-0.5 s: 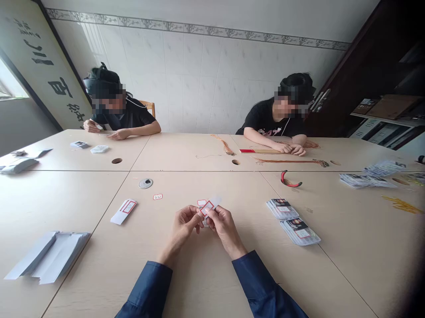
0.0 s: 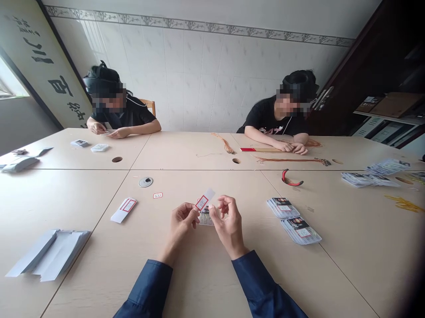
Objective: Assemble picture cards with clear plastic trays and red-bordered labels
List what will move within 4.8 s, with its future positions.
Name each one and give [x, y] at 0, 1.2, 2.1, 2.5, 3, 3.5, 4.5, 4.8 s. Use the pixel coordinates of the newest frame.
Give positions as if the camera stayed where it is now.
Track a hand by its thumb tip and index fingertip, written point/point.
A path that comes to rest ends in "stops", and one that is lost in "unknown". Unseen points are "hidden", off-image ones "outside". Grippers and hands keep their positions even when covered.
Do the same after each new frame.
red-bordered label on white backing strip: [205, 200] [200, 204] [196, 204] stops
right hand: [212, 206]/[216, 200] [203, 211]/[201, 209] [204, 211]/[200, 212] [205, 210]/[202, 214] stops

